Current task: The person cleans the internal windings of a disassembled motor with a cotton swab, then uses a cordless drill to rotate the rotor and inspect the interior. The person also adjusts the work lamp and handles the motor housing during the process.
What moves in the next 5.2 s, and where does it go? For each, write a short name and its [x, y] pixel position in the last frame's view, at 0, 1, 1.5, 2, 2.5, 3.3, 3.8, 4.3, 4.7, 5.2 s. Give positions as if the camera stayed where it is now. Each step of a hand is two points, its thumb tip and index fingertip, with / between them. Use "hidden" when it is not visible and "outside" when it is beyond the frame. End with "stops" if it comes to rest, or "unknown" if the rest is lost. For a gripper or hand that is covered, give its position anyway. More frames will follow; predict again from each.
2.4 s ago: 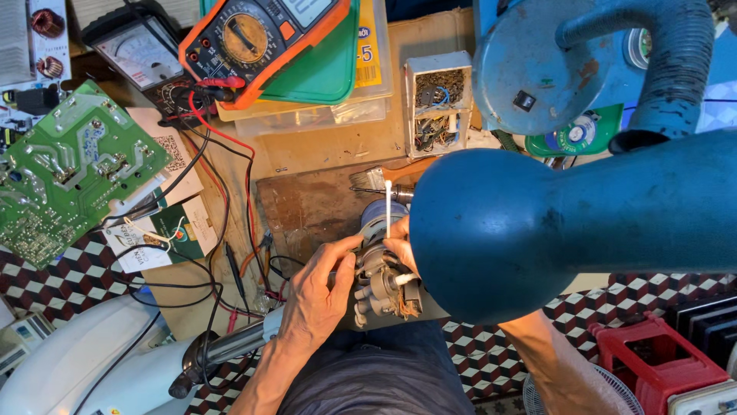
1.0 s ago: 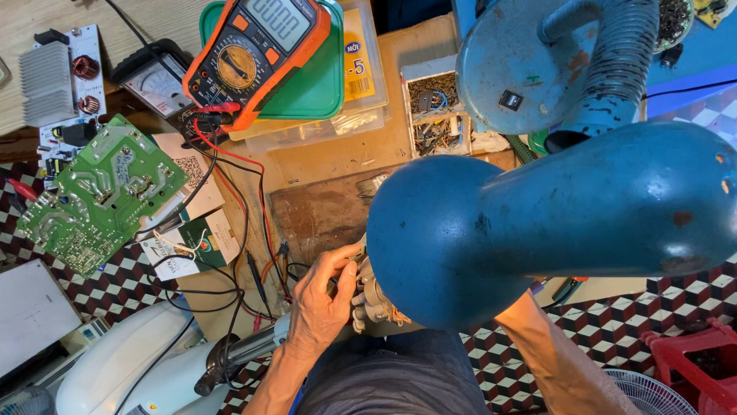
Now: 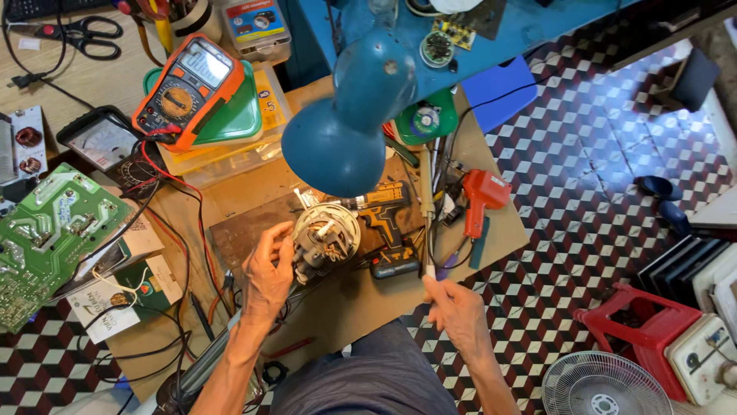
metal tweezers: hidden [403, 234] [403, 234] [403, 234] [403, 234] [393, 238] [386, 241] [421, 256] [415, 269] [415, 224]
left hand: [289, 240]/[289, 225] [303, 342]/[306, 338] [322, 300]/[316, 289] [349, 285]/[346, 275] [338, 282]/[330, 282] [378, 317]/[365, 308] [380, 326]/[365, 316] [436, 285]/[416, 265] [372, 302]/[372, 286] [354, 290]/[360, 277]
right hand: [428, 282]/[427, 298] [445, 244]/[435, 222] [472, 263]/[461, 242] [469, 264]/[462, 246] [479, 242]/[471, 234] [406, 245]/[403, 245] [399, 243]/[390, 242] [431, 264]/[427, 254] [450, 264]/[426, 239] [417, 232]/[405, 222]

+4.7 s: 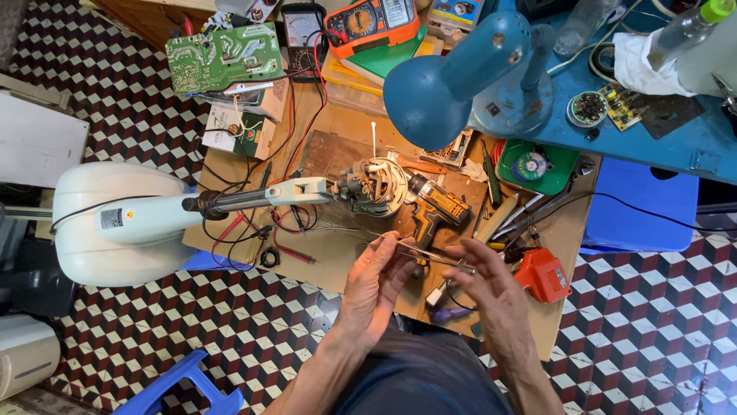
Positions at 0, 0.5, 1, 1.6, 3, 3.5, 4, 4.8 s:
metal tweezers: [435, 257] [465, 224] [427, 189] [409, 185] [404, 183] [419, 183] [445, 182] [456, 181]
left hand: [384, 244]/[393, 237] [380, 221]/[392, 222] [372, 154]/[371, 144] [373, 151]/[371, 145] [375, 150]/[373, 144] [376, 147]/[374, 142] [374, 156]/[374, 152] [367, 155]/[372, 153]
right hand: [465, 273]/[464, 242] [461, 226]/[458, 214] [425, 188]/[422, 181] [398, 189]/[397, 176] [394, 188]/[389, 171] [400, 179]/[396, 168] [425, 174]/[417, 168] [439, 169]/[431, 169]

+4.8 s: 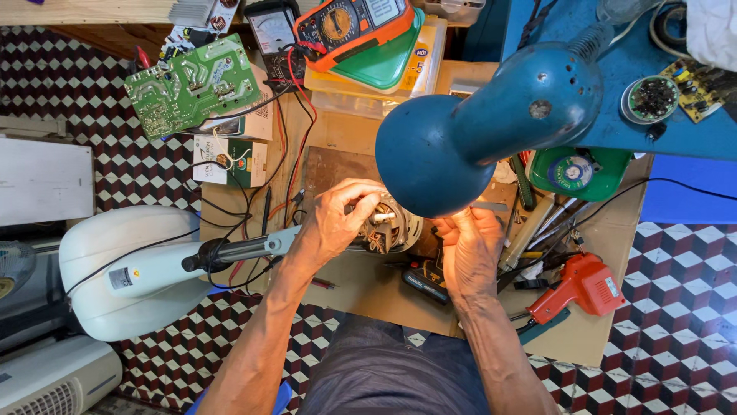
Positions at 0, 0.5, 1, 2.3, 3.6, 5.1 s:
metal tweezers: [484, 206] [432, 217] [431, 213] hidden hidden hidden
left hand: [374, 196]/[380, 190] [370, 203]/[372, 198] [380, 199]/[379, 200] [372, 186]/[375, 191] [380, 183]/[379, 159] [378, 200]/[379, 194]
right hand: [461, 199]/[452, 197] [437, 218]/[427, 222] [419, 215]/[408, 216] [386, 191]/[382, 186] [384, 191]/[384, 177] [395, 184]/[391, 187]

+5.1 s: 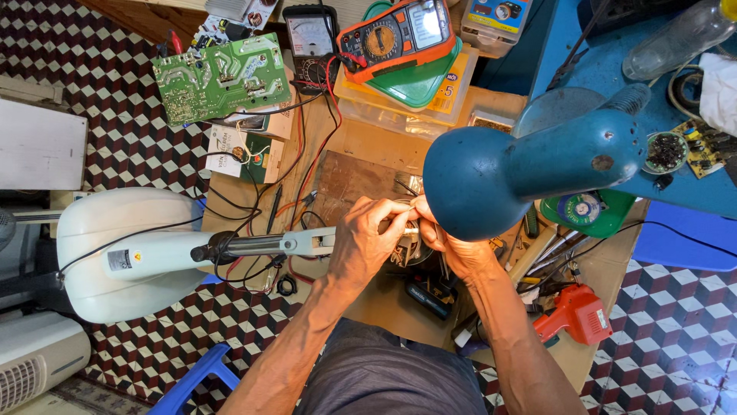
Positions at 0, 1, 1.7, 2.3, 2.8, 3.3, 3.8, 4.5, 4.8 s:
metal tweezers: hidden hidden [425, 184] [429, 188] [432, 189] [434, 190] [460, 212] [489, 237] [500, 247]
right hand: [424, 203]/[418, 205] [421, 204]/[418, 209] [418, 207]/[420, 204] [420, 202]/[424, 214] [417, 203]/[418, 202] [419, 202]/[420, 208] [431, 199]/[430, 199] [446, 203]/[436, 212] [497, 247]/[501, 235]

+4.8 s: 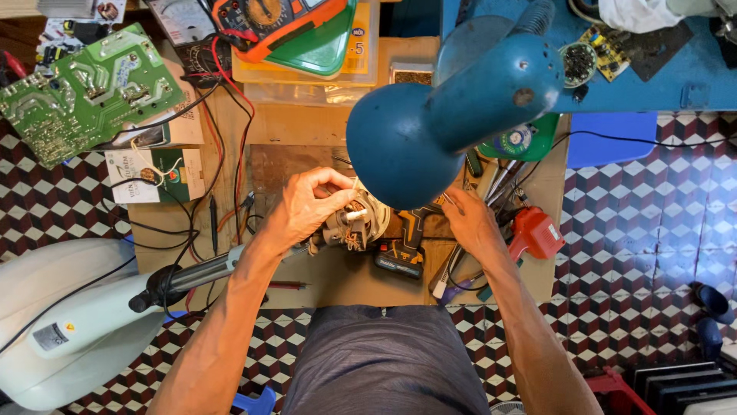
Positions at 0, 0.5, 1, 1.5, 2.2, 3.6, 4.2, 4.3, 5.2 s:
white cable tie: [359, 179] [355, 182] [352, 185] hidden hidden hidden [356, 150] stops
left hand: [351, 196]/[350, 189] [367, 196]/[367, 195] [342, 199]/[347, 200] [347, 198]/[368, 189] [357, 188]/[353, 183] [324, 230]/[314, 208] [333, 225]/[327, 205] [320, 224]/[316, 206] [315, 205]/[326, 202]
right hand: [444, 201]/[445, 188] [378, 188]/[378, 180] [356, 168]/[359, 175] [365, 176]/[360, 173] [359, 155]/[354, 140] [446, 246]/[434, 240] [529, 240]/[513, 240] [533, 234]/[514, 240] [412, 257]/[403, 259]

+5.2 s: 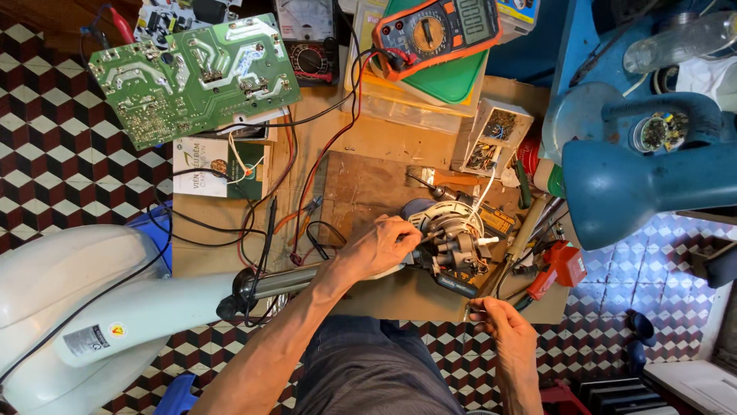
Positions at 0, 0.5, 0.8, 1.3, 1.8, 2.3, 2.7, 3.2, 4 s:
left hand: [414, 240]/[416, 236] [423, 247]/[419, 237] [425, 234]/[422, 228] [430, 228]/[422, 223] [415, 237]/[409, 231] [368, 241]/[375, 221] [369, 249]/[376, 239] [374, 243]/[377, 243] [387, 256]/[388, 238]
right hand: [492, 301]/[477, 301] [484, 304]/[470, 305] [511, 320]/[497, 318] [540, 308]/[531, 304] [450, 307]/[444, 303] [420, 324]/[424, 294] [429, 333]/[436, 310] [415, 327]/[416, 308] [538, 339]/[533, 317]

